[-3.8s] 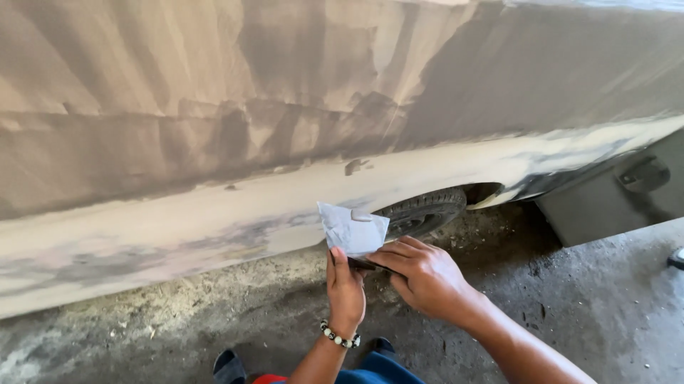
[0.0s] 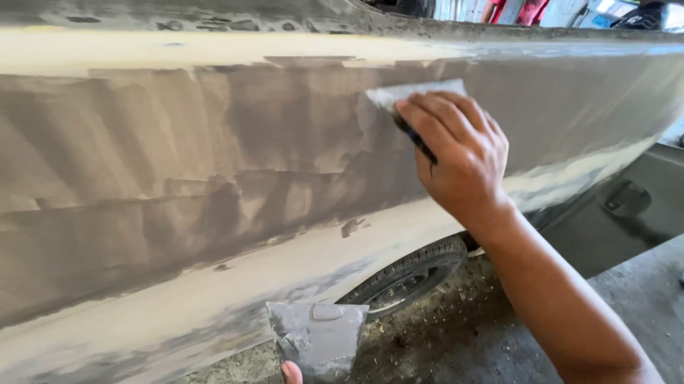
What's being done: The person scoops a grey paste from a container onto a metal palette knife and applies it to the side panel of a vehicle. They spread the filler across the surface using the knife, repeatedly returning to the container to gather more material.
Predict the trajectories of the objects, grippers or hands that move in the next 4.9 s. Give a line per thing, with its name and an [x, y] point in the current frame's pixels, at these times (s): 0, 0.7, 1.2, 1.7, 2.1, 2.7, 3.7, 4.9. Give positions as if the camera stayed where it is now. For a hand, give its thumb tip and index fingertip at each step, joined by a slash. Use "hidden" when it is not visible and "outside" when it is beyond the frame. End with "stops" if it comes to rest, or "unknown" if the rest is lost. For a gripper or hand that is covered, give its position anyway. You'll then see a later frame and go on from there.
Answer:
wide metal scraper loaded with grey filler: hidden hidden [301, 360] [307, 337] [307, 348] [306, 352] [296, 344] [304, 339]
metal putty spreader with dark grip: [417, 112] [399, 154] [368, 234] [442, 115] [430, 106] [388, 238] [387, 195] [466, 124]
right hand: [411, 120]/[404, 105] [389, 165]/[380, 150] [359, 244]/[354, 230] [443, 123]/[434, 105] [421, 121]/[410, 101] [386, 248]/[375, 235] [372, 204]/[367, 190] [454, 131]/[448, 119]

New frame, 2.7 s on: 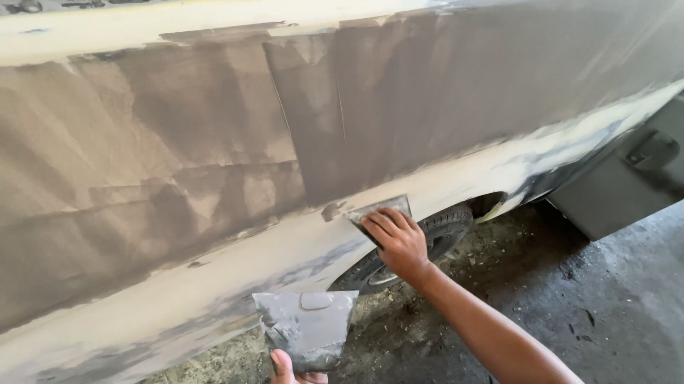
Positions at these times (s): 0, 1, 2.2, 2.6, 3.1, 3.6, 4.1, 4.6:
wide metal scraper loaded with grey filler: [306, 330] [289, 326] [303, 318] [318, 315] [302, 323] [265, 338] [262, 342] [244, 320]
metal putty spreader with dark grip: [383, 219] [374, 176] [460, 92] [409, 191] [371, 107] [326, 110] [337, 233] [242, 351]
left hand: [271, 353]/[287, 323] [249, 354]/[264, 319] [267, 339]/[280, 315] [285, 336]/[309, 304] [264, 350]/[277, 318] [222, 365]/[241, 330] [219, 366]/[237, 332] [225, 362]/[230, 329]
right hand: [380, 228]/[368, 216] [360, 186]/[353, 171] [447, 102]/[440, 88] [407, 203]/[397, 190] [371, 123]/[355, 105] [314, 122]/[297, 99] [336, 238]/[315, 228] [295, 330]/[262, 313]

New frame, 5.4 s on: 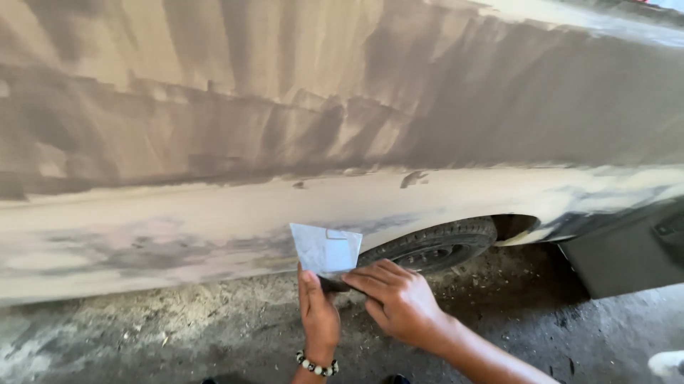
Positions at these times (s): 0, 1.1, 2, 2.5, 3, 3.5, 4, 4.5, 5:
wide metal scraper loaded with grey filler: [326, 250] [309, 269] [314, 274] [298, 290] [298, 285] [292, 284] [288, 285] [283, 289] [280, 286]
metal putty spreader with dark grip: [342, 282] [473, 19] [446, 95] [392, 172] [416, 84] [408, 15] [402, 106] [369, 179] [378, 108]
left hand: [303, 275]/[309, 252] [278, 283]/[287, 263] [282, 284]/[293, 265] [265, 308]/[278, 288] [267, 302]/[281, 279] [259, 298]/[271, 276] [254, 300]/[270, 275] [249, 305]/[264, 284] [246, 306]/[260, 281]
right hand: [368, 296]/[349, 276] [500, 40]/[473, 12] [440, 117]/[426, 79] [383, 182]/[379, 163] [422, 92]/[411, 77] [423, 50]/[395, 5] [396, 122]/[381, 90] [362, 192]/[353, 170] [380, 123]/[371, 102]

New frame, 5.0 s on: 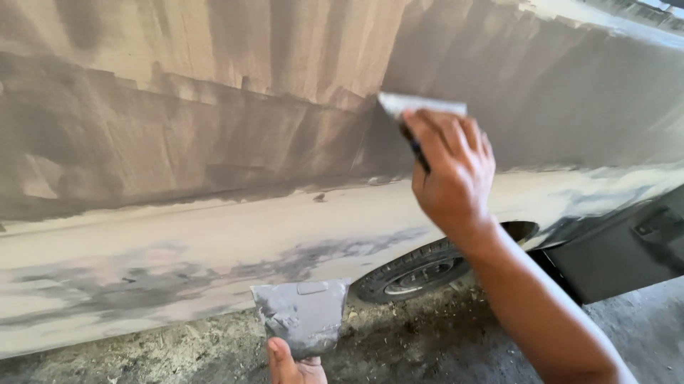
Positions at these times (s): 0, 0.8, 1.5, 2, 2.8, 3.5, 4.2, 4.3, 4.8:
wide metal scraper loaded with grey filler: [301, 316] [294, 318] [300, 316] [309, 308] [350, 282] [363, 269] [388, 271] stops
metal putty spreader with dark grip: [421, 121] [367, 197] [451, 135] [416, 199] [447, 172] [469, 215] [490, 240] [488, 242] [458, 274]
left hand: [268, 343]/[276, 312] [262, 343]/[271, 316] [267, 341]/[274, 313] [277, 326]/[284, 301] [315, 292]/[324, 270] [327, 277]/[339, 257] [347, 271]/[360, 251] [346, 271]/[359, 254] [348, 264]/[363, 262]
right hand: [423, 135]/[415, 114] [359, 207]/[355, 187] [441, 149]/[436, 125] [421, 209]/[411, 197] [437, 186]/[432, 169] [475, 224]/[466, 202] [511, 243]/[508, 223] [509, 248]/[506, 229] [471, 289]/[463, 265]

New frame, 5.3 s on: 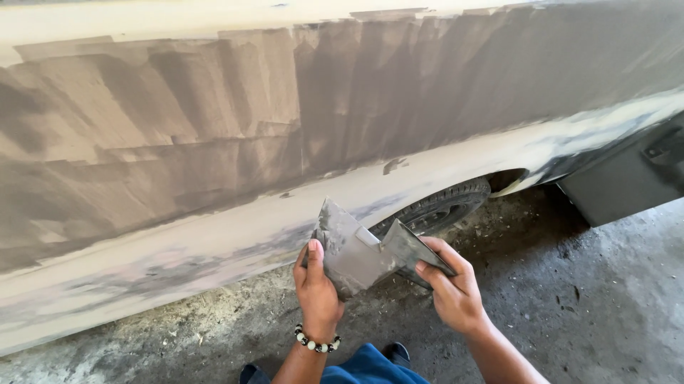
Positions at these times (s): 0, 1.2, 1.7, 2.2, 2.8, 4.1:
wide metal scraper loaded with grey filler: [352, 251] [345, 236] [338, 237] [300, 242] [272, 258] [288, 287]
metal putty spreader with dark grip: [411, 252] [413, 257] [411, 233] [307, 265] [281, 292] [281, 45]
left hand: [310, 243]/[329, 237] [319, 261]/[326, 233] [312, 259]/[320, 234] [288, 281]/[297, 249] [258, 299]/[273, 265] [247, 301]/[266, 275]
right hand: [419, 264]/[412, 245] [427, 246]/[423, 227] [418, 242]/[413, 225] [347, 268]/[325, 240] [303, 301]/[278, 276] [329, 63]/[276, 43]

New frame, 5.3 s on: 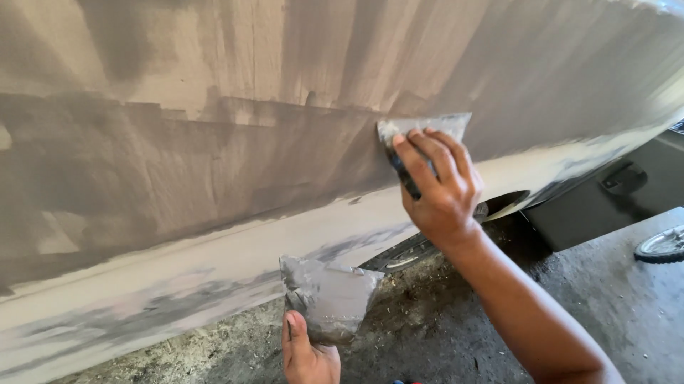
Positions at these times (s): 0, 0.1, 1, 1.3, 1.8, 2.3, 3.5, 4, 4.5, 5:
wide metal scraper loaded with grey filler: [328, 299] [326, 301] [313, 312] [310, 314] [309, 312] [303, 324] [325, 298] [325, 297] [327, 297] [313, 300]
metal putty spreader with dark grip: [422, 145] [408, 163] [400, 26] [392, 27] [371, 167] [370, 204] [495, 34] [463, 77] [383, 203] [351, 290]
left hand: [288, 316]/[302, 291] [286, 317]/[302, 291] [273, 333]/[285, 303] [269, 335]/[282, 304] [266, 334]/[278, 305] [259, 342]/[277, 316] [282, 316]/[292, 290] [281, 317]/[295, 290] [289, 316]/[304, 285] [310, 332]/[304, 291]
right hand: [404, 153]/[402, 137] [393, 172]/[390, 157] [439, 57]/[401, 18] [404, 59]/[375, 19] [357, 172]/[350, 155] [373, 213]/[358, 200] [495, 56]/[482, 28] [454, 89]/[448, 62] [398, 213]/[383, 197] [358, 277]/[346, 259]

